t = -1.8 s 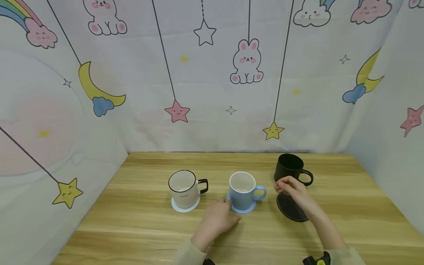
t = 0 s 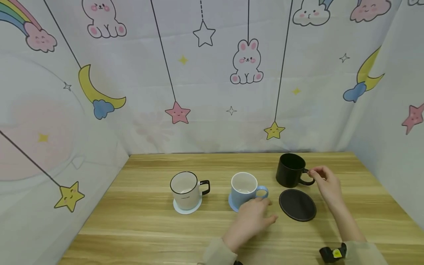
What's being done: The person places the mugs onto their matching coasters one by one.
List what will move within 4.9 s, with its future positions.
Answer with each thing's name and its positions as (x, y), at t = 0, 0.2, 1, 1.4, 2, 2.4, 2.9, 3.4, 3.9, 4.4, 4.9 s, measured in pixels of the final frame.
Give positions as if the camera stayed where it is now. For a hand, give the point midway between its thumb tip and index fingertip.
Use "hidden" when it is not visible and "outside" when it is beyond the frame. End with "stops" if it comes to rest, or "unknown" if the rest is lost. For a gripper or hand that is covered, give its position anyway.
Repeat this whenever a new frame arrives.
left hand: (269, 208) (271, 206) (279, 202) (281, 203) (286, 202) (286, 199) unknown

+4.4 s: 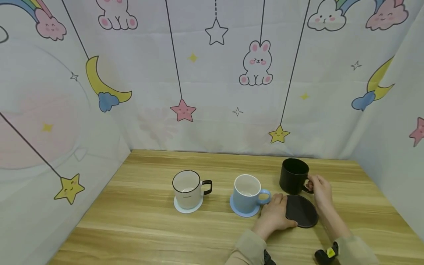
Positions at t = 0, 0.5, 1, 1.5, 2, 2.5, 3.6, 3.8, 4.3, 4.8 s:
black mug: (293, 176) (296, 176) (299, 181) (303, 186) (305, 191) (306, 197) stops
right hand: (304, 179) (308, 180) (313, 185) (318, 190) (321, 195) (323, 199) (324, 203) (323, 202) (317, 199) (320, 189)

